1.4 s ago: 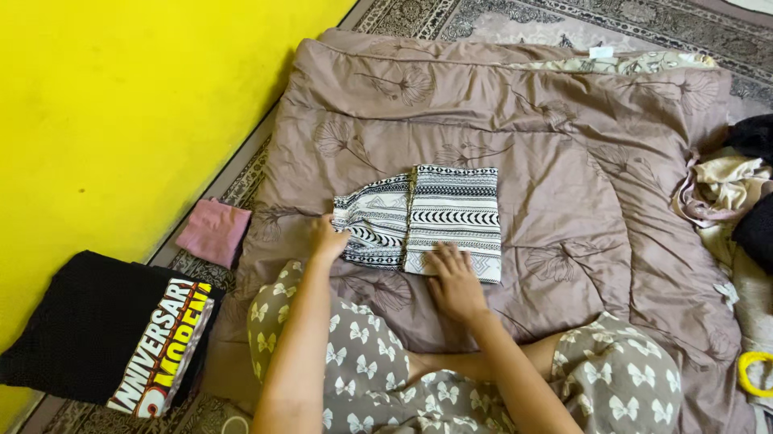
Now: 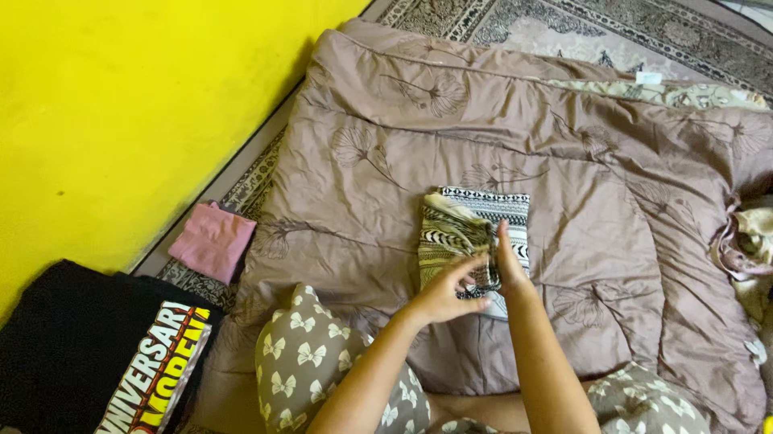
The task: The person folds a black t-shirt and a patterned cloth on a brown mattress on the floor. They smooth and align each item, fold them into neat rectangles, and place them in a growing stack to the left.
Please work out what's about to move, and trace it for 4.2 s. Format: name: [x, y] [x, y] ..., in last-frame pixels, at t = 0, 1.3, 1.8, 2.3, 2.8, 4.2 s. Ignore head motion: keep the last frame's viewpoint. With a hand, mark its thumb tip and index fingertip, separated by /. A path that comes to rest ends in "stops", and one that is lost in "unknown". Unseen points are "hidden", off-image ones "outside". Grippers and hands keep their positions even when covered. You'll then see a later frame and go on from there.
left hand: [484, 303]/[481, 253] [447, 293]/[447, 289] [448, 297]/[448, 294] [448, 302]/[453, 291] [474, 302]/[474, 273] [444, 277]/[427, 260]
right hand: [504, 226]/[474, 235] [445, 219]/[451, 208] [469, 185]/[465, 182] [451, 194]/[460, 197] [489, 233]/[498, 232] [511, 281]/[543, 269]

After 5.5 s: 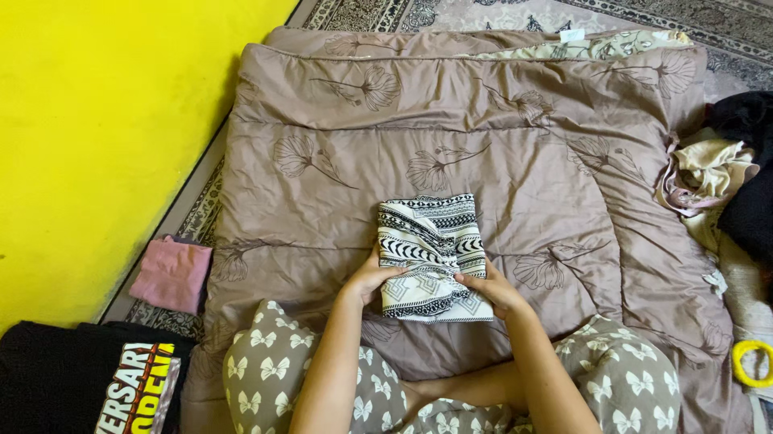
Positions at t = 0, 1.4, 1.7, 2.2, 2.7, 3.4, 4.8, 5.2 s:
black and white patterned cloth: [432, 258] [432, 298] [408, 311] [335, 339] [259, 359] [122, 422] [24, 433] [28, 433]
left hand: [405, 271]/[391, 236] [399, 330]/[380, 271] [375, 351]/[353, 291] [306, 391]/[278, 335] [238, 423]/[198, 371] outside [85, 390]/[53, 384] [85, 393]/[37, 393]
right hand: [458, 277]/[464, 253] [465, 332]/[473, 273] [451, 345]/[455, 277] [383, 363]/[377, 289] [313, 376]/[294, 291] [174, 424]/[125, 345] [110, 382]/[82, 354] [300, 304]/[278, 262]

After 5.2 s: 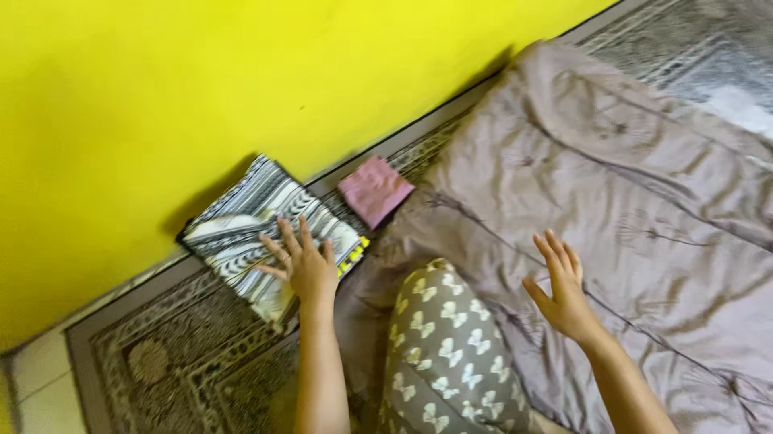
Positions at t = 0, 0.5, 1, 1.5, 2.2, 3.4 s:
left hand: [330, 235]/[303, 214] [593, 325]/[589, 264] [714, 418]/[713, 400] outside outside outside
right hand: [525, 283]/[538, 239] [624, 365]/[666, 322] outside outside outside outside

